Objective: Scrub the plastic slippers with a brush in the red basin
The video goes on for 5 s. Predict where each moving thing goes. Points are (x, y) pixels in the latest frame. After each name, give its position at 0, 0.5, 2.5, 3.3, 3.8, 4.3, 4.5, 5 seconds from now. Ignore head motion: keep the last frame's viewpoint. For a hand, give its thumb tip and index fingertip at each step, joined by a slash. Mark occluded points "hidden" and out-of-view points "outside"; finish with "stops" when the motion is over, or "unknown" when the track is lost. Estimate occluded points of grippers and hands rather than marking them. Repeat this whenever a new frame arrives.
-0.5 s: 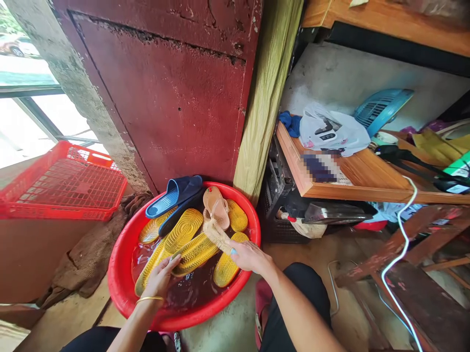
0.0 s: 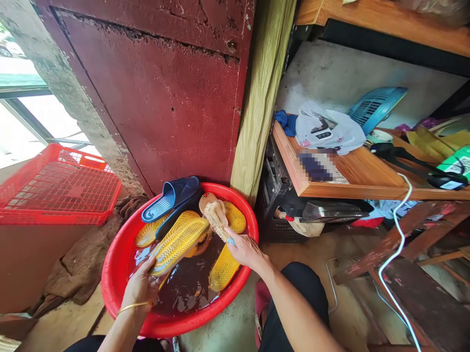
scrub brush with blue handle: (220, 224) (213, 234) (218, 220) (217, 222) (206, 263) (205, 258) (202, 270) (232, 259)
small yellow slipper with blue insole: (180, 242) (180, 246) hidden (185, 246) (187, 247) (194, 254) (195, 251) (197, 251)
right hand: (232, 245)/(225, 227) (228, 253)/(220, 235) (228, 244)/(225, 227) (227, 245)/(225, 228) (223, 291)/(213, 268) (204, 261)/(199, 251) (204, 286)/(196, 278) (247, 284)/(235, 266)

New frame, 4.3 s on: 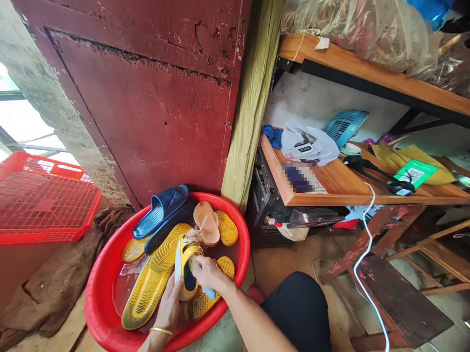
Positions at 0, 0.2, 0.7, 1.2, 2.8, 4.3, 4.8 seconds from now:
scrub brush with blue handle: (198, 271) (196, 283) (226, 269) (220, 257) (205, 275) (224, 263) (222, 262)
right hand: (198, 273)/(192, 264) (198, 299)/(190, 291) (240, 293)/(228, 276) (229, 275)/(219, 262) (221, 296)/(209, 285) (232, 279)/(223, 262) (232, 280)/(225, 268)

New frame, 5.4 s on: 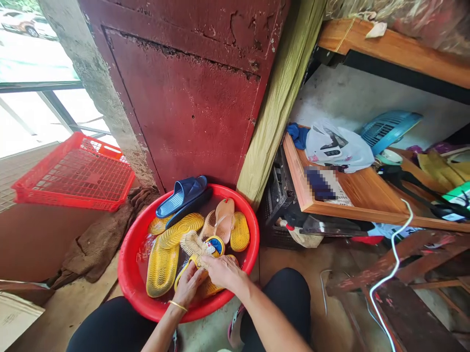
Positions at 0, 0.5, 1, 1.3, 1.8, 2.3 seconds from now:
scrub brush with blue handle: (198, 250) (222, 255) (221, 253) (230, 249) (234, 255) (216, 255)
small yellow slipper with blue insole: (206, 256) (197, 263) (201, 264) (196, 268) (201, 261) (198, 262)
left hand: (207, 267)/(209, 261) (204, 260)/(202, 257) (206, 267)/(204, 257) (212, 274)/(213, 262) (211, 276)/(216, 269) (220, 269)/(220, 271)
right hand: (212, 271)/(202, 261) (238, 276)/(228, 266) (237, 271)/(223, 263) (243, 269)/(233, 257) (246, 272)/(234, 268) (238, 277)/(225, 270)

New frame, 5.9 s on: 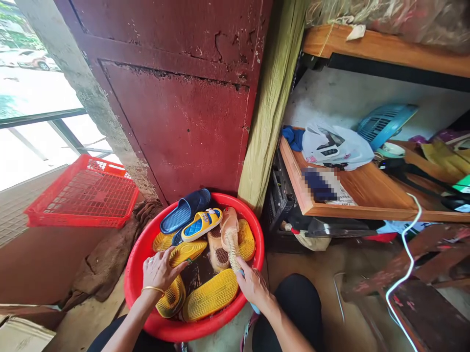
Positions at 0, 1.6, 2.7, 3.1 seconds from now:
scrub brush with blue handle: (234, 254) (224, 266) hidden (209, 276)
small yellow slipper with teal trim: (186, 253) (203, 280) (202, 278) (206, 276)
left hand: (181, 263)/(174, 251) (202, 296)/(182, 270) (194, 296)/(179, 269) (195, 299)/(190, 276)
right hand: (240, 273)/(236, 258) (234, 287)/(228, 279) unknown

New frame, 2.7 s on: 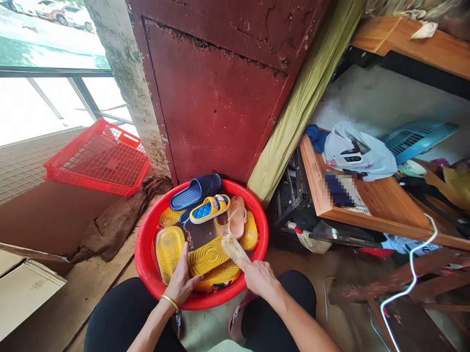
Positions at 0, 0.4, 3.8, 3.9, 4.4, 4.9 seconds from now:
scrub brush with blue handle: hidden (215, 256) (209, 281) (210, 293) (206, 276) (232, 261)
small yellow slipper with teal trim: (208, 257) (211, 257) hidden (199, 249) (195, 251) (191, 253)
left hand: (199, 272)/(187, 245) (198, 275)/(195, 253) unknown

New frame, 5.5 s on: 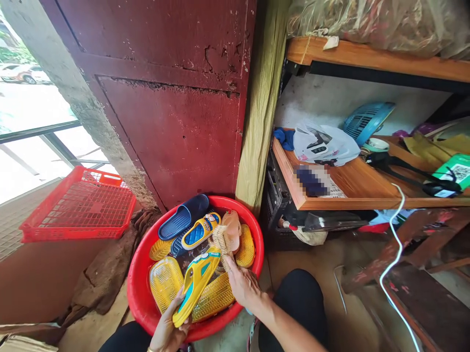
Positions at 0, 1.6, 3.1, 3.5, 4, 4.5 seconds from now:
scrub brush with blue handle: (225, 249) (241, 288) (239, 266) stops
small yellow slipper with teal trim: (196, 282) (197, 281) (191, 257) (197, 219) (211, 219) (211, 219)
large yellow slipper: (214, 296) (214, 296) (214, 296) (214, 296) (221, 291) (204, 292)
left hand: (187, 296)/(189, 286) (204, 278)/(201, 290) (180, 258)/(184, 263) (191, 223)/(195, 225) (214, 298)/(214, 278) (197, 296)/(197, 283)
right hand: (235, 271)/(229, 255) (251, 297)/(250, 303) (248, 287)/(241, 272) stops

